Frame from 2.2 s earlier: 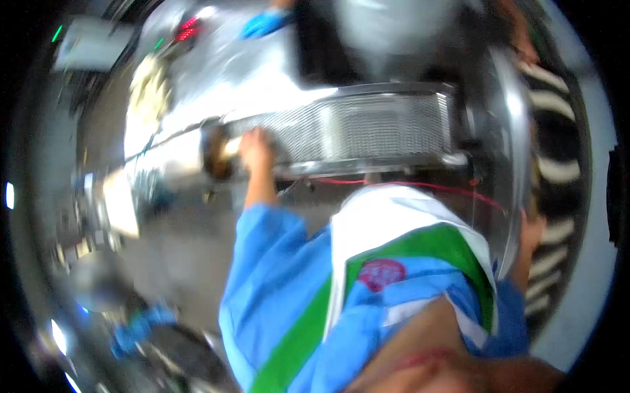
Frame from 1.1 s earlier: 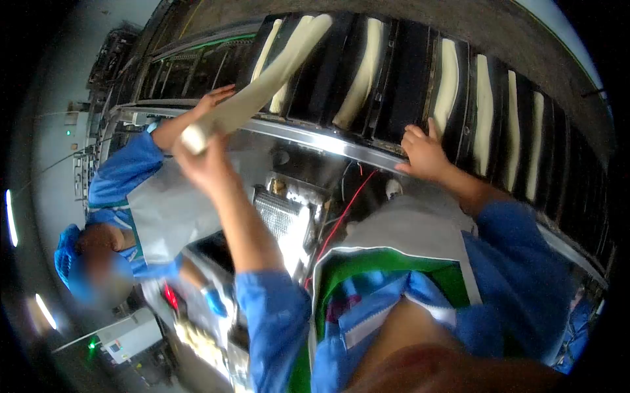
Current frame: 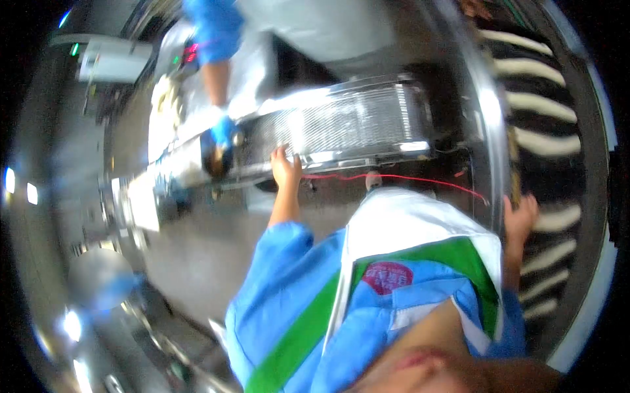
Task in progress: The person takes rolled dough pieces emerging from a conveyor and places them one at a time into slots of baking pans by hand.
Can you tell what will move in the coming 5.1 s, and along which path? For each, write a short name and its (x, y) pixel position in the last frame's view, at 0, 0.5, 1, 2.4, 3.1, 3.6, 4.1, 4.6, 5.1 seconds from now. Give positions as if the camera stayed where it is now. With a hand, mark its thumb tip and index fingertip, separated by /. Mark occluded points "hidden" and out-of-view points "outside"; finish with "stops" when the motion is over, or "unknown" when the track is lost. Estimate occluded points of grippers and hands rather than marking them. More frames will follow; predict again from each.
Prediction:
rolled dough piece: hidden hidden hidden (224, 150) (235, 158) (188, 139) (476, 37) (549, 183) (562, 154)
left hand: (295, 156)/(287, 146) (258, 176)/(246, 173) (251, 170)/(239, 165) (237, 159)/(227, 150) (247, 154)/(242, 145) (208, 135)/(195, 131) (500, 78)/(494, 36) (515, 212)/(524, 200) (537, 166)/(541, 165)
right hand: (507, 199)/(520, 200) (505, 176)/(523, 175) (502, 198)/(526, 187) (524, 303)/(524, 311) (515, 296)/(519, 304) (519, 279)/(524, 286) (514, 269)/(525, 273) (543, 231)/(554, 229) (580, 152)/(586, 157)

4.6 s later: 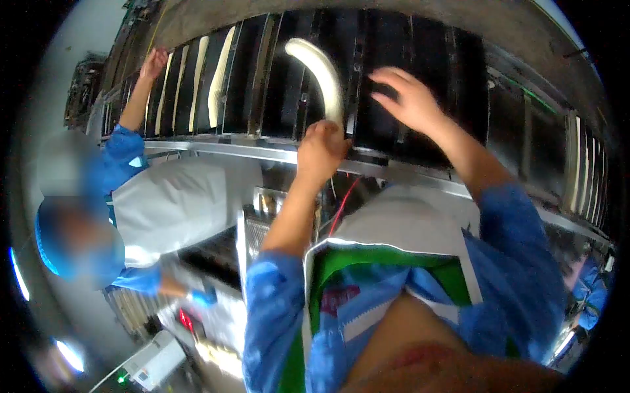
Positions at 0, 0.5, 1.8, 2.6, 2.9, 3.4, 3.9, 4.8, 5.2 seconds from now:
rolled dough piece: (326, 79) (304, 51) (209, 72) stops
rolled dough piece: hidden hidden hidden (218, 340) (218, 340) (232, 320) (172, 294) (259, 40) (255, 66)
left hand: (345, 144)/(334, 129) (301, 103)/(300, 97) (249, 309)/(242, 311) (249, 311)/(244, 315) (249, 318)/(241, 323) (241, 309)/(236, 310) (159, 322)/(157, 321) (266, 94)/(264, 81) (227, 177)/(216, 167)
right hand: (375, 97)/(376, 76) (290, 25)/(300, 10) (282, 128)/(286, 104) (318, 138)/(331, 111) (323, 130)/(338, 105) (313, 140)/(322, 113) (299, 144)/(307, 117) (307, 138)/(316, 112) (300, 133)/(305, 114)

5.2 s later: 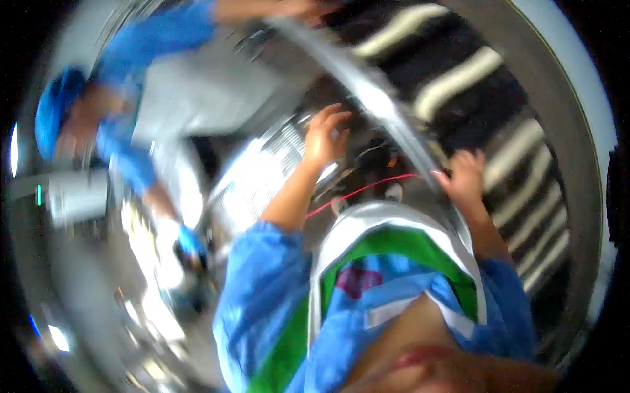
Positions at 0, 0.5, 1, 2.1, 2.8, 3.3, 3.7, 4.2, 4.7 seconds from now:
rolled dough piece: hidden hidden hidden (194, 245) (209, 232) (184, 214) (460, 70) (504, 101) (482, 77)
left hand: (344, 135)/(347, 118) (241, 250)/(233, 247) (221, 260)/(213, 259) (209, 249)/(197, 249) (209, 232)/(204, 227) (150, 221)/(142, 213) (437, 84)/(426, 44) (476, 130)/(472, 122) (448, 118)/(451, 114)
right hand: (438, 175)/(452, 166) (442, 171)/(466, 164) (440, 160)/(464, 155) (450, 174)/(473, 170) (442, 180)/(460, 174) (436, 169)/(453, 158) (441, 172)/(454, 157) (452, 164)/(460, 149) (454, 150)/(458, 141)

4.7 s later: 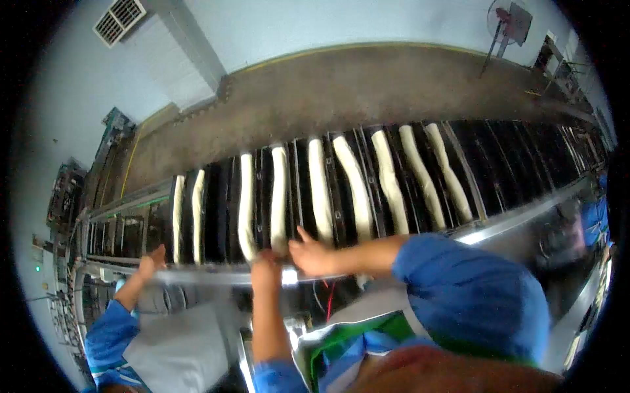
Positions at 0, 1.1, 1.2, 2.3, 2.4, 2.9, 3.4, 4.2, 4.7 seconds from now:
rolled dough piece: hidden hidden hidden hidden hidden outside outside outside (250, 280)
left hand: (277, 261)/(276, 256) outside outside outside outside outside outside outside (254, 330)/(238, 327)
right hand: (303, 265)/(299, 256) (279, 262)/(272, 245) (279, 268)/(273, 250) (457, 205)/(469, 194) (461, 204)/(472, 194) (443, 177)/(448, 167) (427, 185)/(424, 175) (415, 220)/(419, 203) (403, 221)/(400, 208)

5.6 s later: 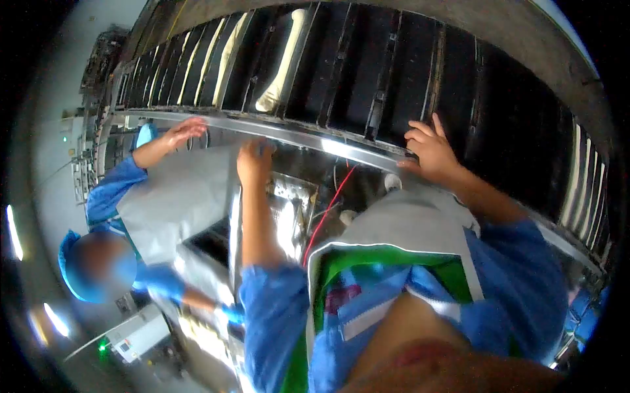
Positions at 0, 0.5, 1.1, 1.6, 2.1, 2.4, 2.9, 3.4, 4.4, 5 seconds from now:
rolled dough piece: hidden hidden hidden hidden (257, 338) (260, 333) (263, 331) (233, 267) (290, 70) (290, 70)
left hand: (269, 147)/(263, 143) (283, 301)/(276, 302) (278, 334)/(270, 337) (278, 341)/(271, 344) (281, 340)/(272, 343) (272, 337)/(260, 337) (268, 327)/(259, 328) (204, 318)/(189, 312) (281, 234)/(274, 227) (274, 334)/(264, 335)
right hand: (405, 165)/(412, 147) (410, 170)/(415, 151) (401, 159)/(413, 130) (386, 140)/(399, 110) (388, 141)/(400, 110) (387, 148)/(400, 120) (394, 159)/(408, 130) (403, 166)/(407, 139) (383, 155)/(382, 133) (366, 135)/(376, 111)

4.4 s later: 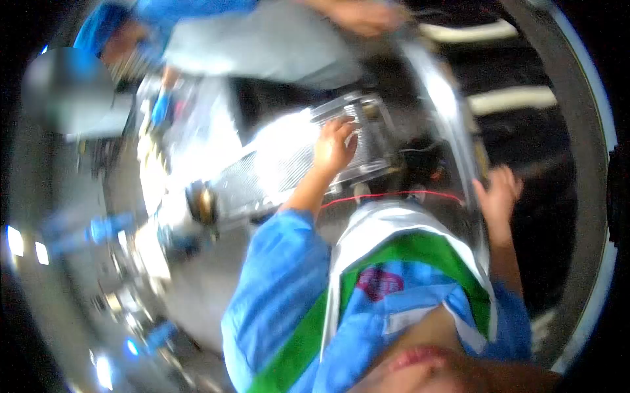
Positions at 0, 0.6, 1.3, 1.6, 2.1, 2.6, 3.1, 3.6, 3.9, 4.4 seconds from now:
rolled dough piece: hidden (209, 195) (190, 199) (196, 157) (499, 95) (512, 91) (523, 114) (514, 112) stops
left hand: (352, 139)/(354, 128) (223, 206)/(213, 199) (199, 201)/(186, 195) (122, 190)/(122, 169) (461, 123)/(464, 101) (506, 105)/(514, 92) (488, 132)/(490, 116) (426, 120)/(431, 108) (278, 180)/(276, 174) (241, 225)/(236, 219)
right hand: (477, 182)/(491, 172) (477, 157)/(497, 155) (457, 159)/(478, 150) (451, 161)/(469, 148) (461, 160)/(472, 148) (471, 161)/(477, 150) (471, 161)/(476, 148) (458, 158)/(473, 147) (460, 131)/(472, 145) (468, 125)/(472, 112)

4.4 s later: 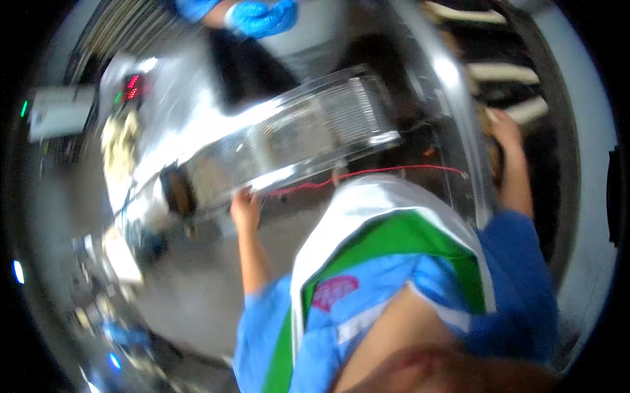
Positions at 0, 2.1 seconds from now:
left hand: (257, 194)/(249, 188) outside
right hand: (492, 119)/(494, 109) (452, 81)/(465, 68)

